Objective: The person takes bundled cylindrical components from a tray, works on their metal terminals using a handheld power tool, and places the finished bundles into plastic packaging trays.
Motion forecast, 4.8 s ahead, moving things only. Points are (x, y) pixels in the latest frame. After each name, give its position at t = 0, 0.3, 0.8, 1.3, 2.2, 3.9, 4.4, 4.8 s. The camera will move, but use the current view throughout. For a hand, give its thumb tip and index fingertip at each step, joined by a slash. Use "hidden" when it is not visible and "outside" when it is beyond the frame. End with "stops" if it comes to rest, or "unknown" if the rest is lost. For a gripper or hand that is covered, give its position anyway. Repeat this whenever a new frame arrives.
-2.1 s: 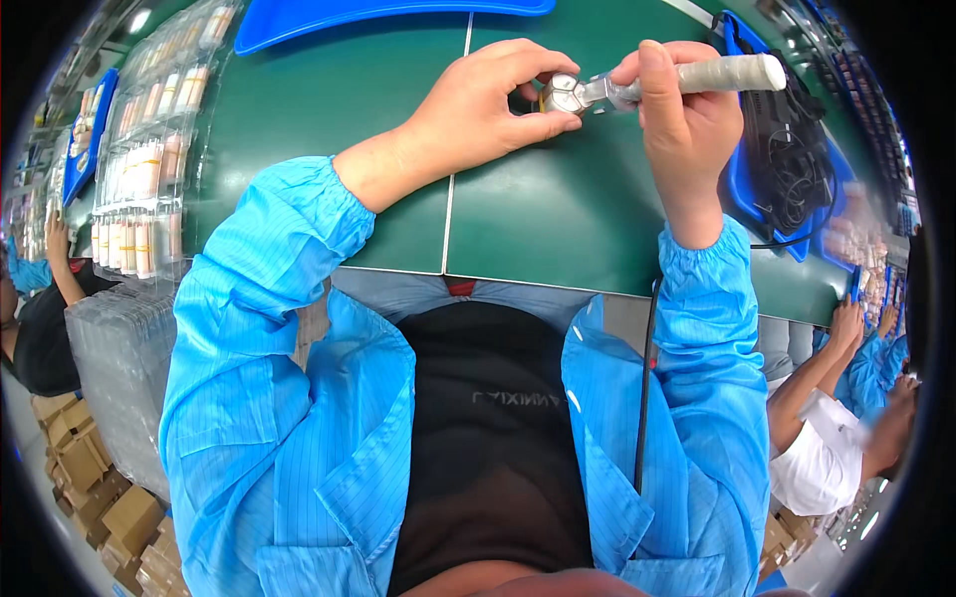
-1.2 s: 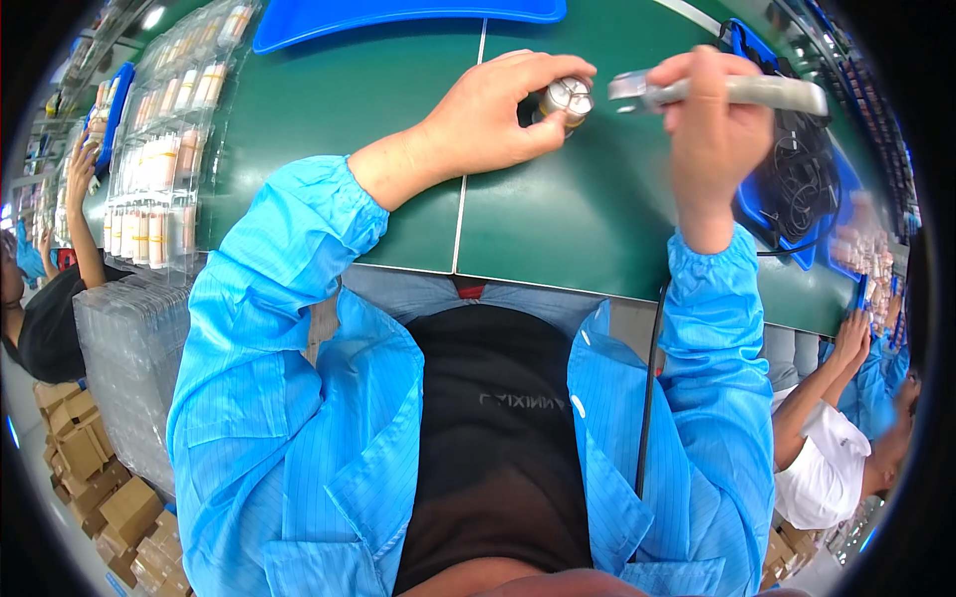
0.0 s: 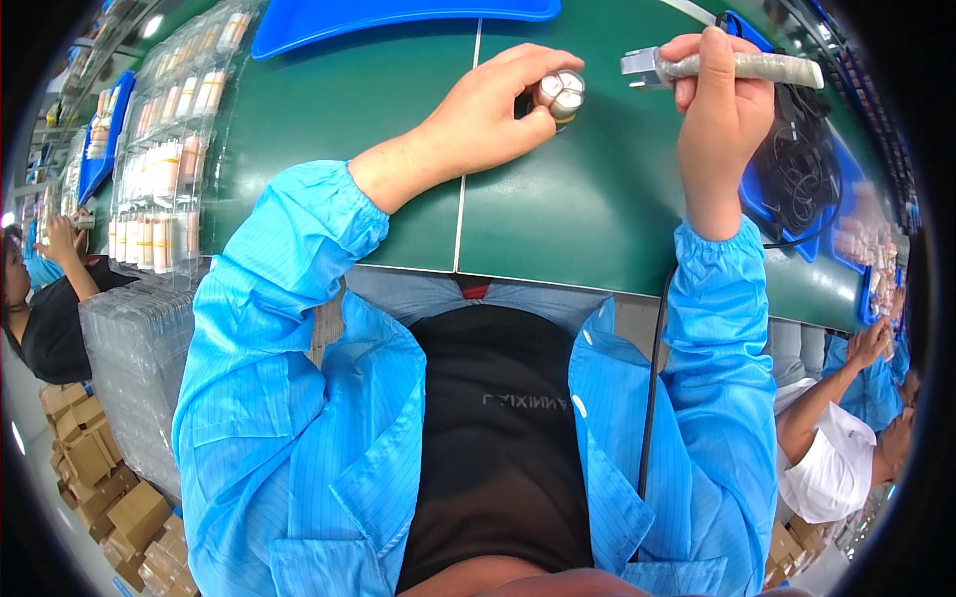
handheld tool with taped white handle: (720, 66) (696, 66) (672, 61) (734, 66) (636, 65) (613, 68) (602, 71) (652, 54)
rubber-banded bundle of cylinders: (559, 94) (558, 93) (560, 93) (552, 77) (506, 46) hidden hidden hidden
rubber-banded bundle of cylinders: hidden hidden hidden hidden hidden outside outside (504, 16)
left hand: (556, 114)/(574, 67) (556, 121)/(558, 65) (562, 121)/(580, 69) (556, 101)/(565, 53) (474, 23)/(549, 30) outside outside (507, 16)/outside
right hand: (716, 36)/(680, 51) (688, 38)/(663, 46) (645, 41)/(637, 50) (736, 42)/(699, 41) (590, 55)/(611, 62) (580, 62)/(608, 64) (573, 69)/(599, 68) (603, 44)/(632, 60)

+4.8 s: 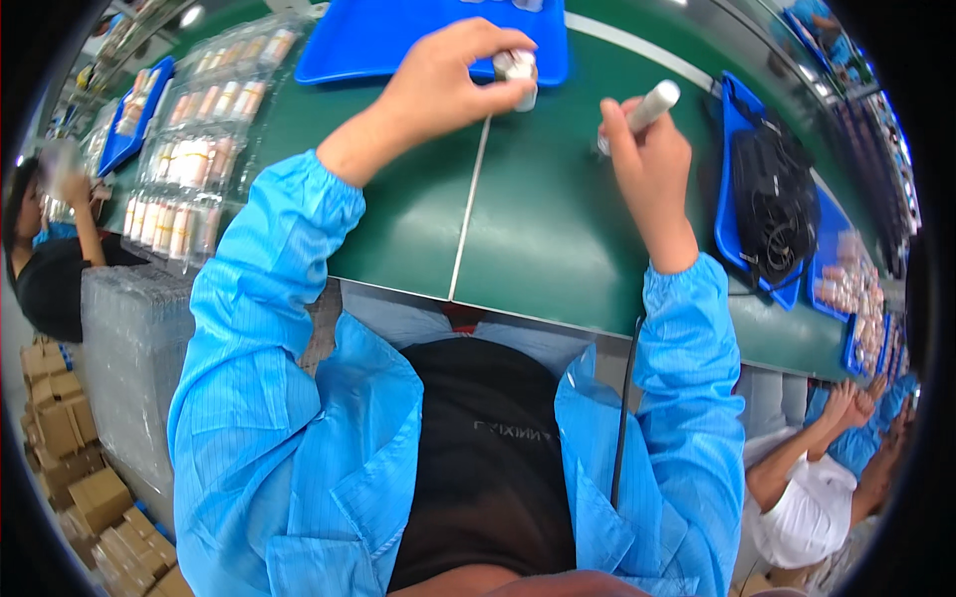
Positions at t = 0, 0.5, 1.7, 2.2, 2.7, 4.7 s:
handheld tool with taped white handle: (642, 115) (682, 130) (697, 139) (667, 129) (667, 128) (695, 122)
rubber-banded bundle of cylinders: (517, 75) (570, 155) (567, 151) (562, 150) (564, 150) (558, 143)
left hand: (519, 75)/(525, 43) (564, 178)/(586, 131) (560, 170)/(584, 127) (571, 180)/(573, 133) (569, 175)/(578, 132) (555, 166)/(570, 127)
right hand: (600, 105)/(624, 121) (667, 103)/(654, 114) (680, 106)/(665, 116) (648, 108)/(639, 116) (629, 107)/(634, 116) (687, 95)/(677, 109)

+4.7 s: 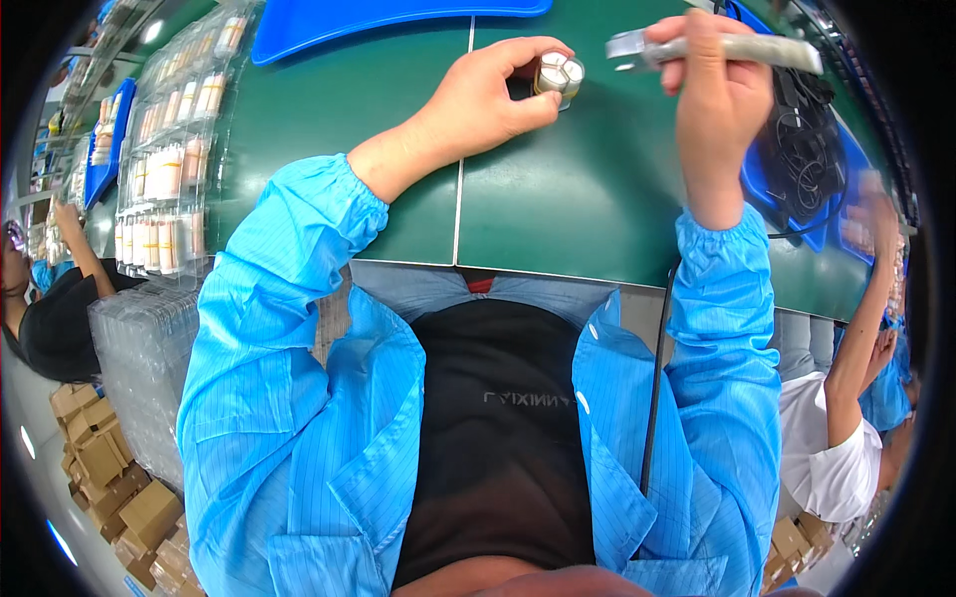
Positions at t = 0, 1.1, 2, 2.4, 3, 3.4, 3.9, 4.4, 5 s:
handheld tool with taped white handle: (714, 48) (625, 46) (608, 47) (589, 43) (603, 36) (652, 31) (694, 63) (674, 58) (673, 56)
rubber-banded bundle of cylinders: hidden outside outside outside outside (557, 72) (569, 89) stops
left hand: (557, 103)/(569, 60) (180, 32)/(189, 29) outside outside outside (571, 111)/(567, 58) (583, 126)/(581, 71) (585, 122)/(584, 76) (583, 118)/(586, 76)
right hand: (701, 17)/(691, 33) (593, 49)/(621, 55) (581, 52)/(612, 57) (571, 54)/(602, 57) (578, 47)/(613, 57) (614, 25)/(630, 40) (667, 36)/(657, 44) (626, 38)/(634, 50) (624, 36)/(632, 49)

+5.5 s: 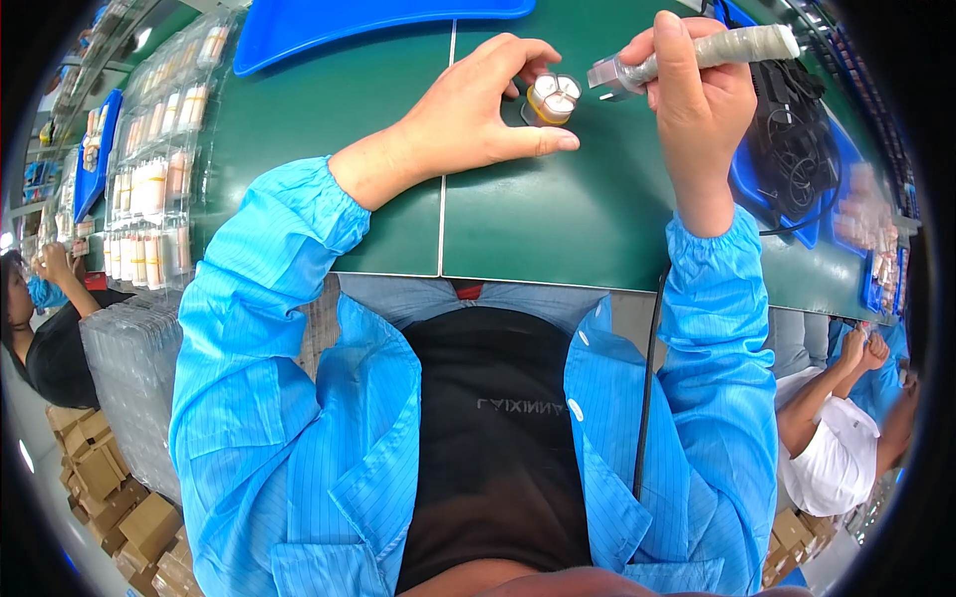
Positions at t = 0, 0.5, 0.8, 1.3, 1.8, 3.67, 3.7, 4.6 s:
handheld tool with taped white handle: (693, 54) (667, 54) (664, 61) (694, 45) (665, 47) (769, 97) (767, 103) (687, 302)
rubber-banded bundle of cylinders: (551, 99) (550, 95) (548, 94) (546, 92) (549, 85) outside outside hidden
left hand: (558, 129)/(564, 60) (563, 127)/(561, 80) (556, 122)/(562, 79) (539, 116)/(568, 51) (556, 115)/(564, 65) outside (185, 15)/(177, 6) (107, 151)/(101, 160)
right hand: (676, 25)/(665, 43) (621, 34)/(623, 45) (611, 38)/(620, 50) (673, 14)/(667, 39) (626, 26)/(623, 39) (726, 51)/(718, 59) (745, 65)/(737, 71) (627, 291)/(643, 296)

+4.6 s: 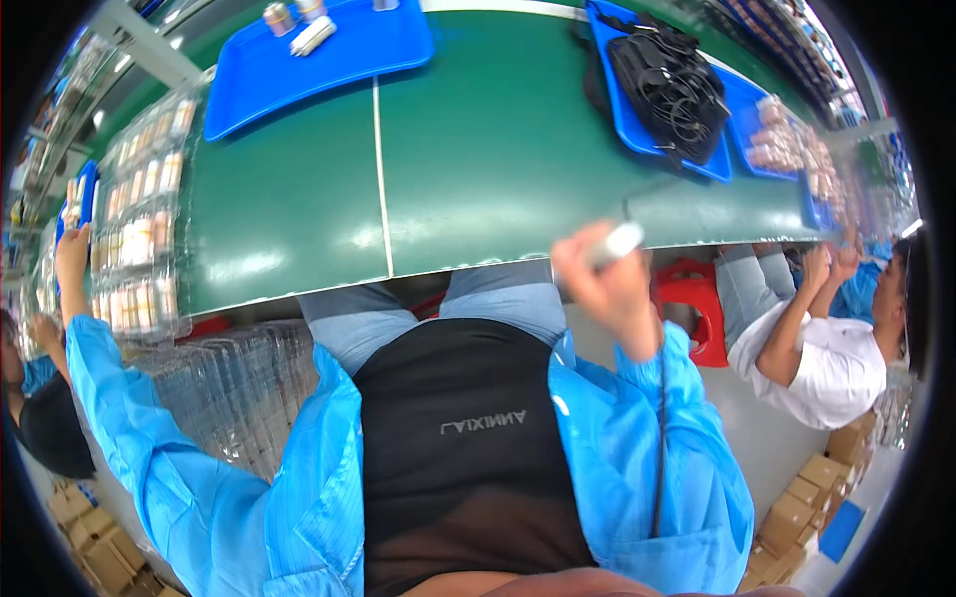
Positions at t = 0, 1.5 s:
handheld tool with taped white handle: (609, 248) (521, 50)
left hand: (85, 220)/(79, 230) (459, 144)/(475, 124)
right hand: (554, 254)/(570, 255) (501, 41)/(503, 48)

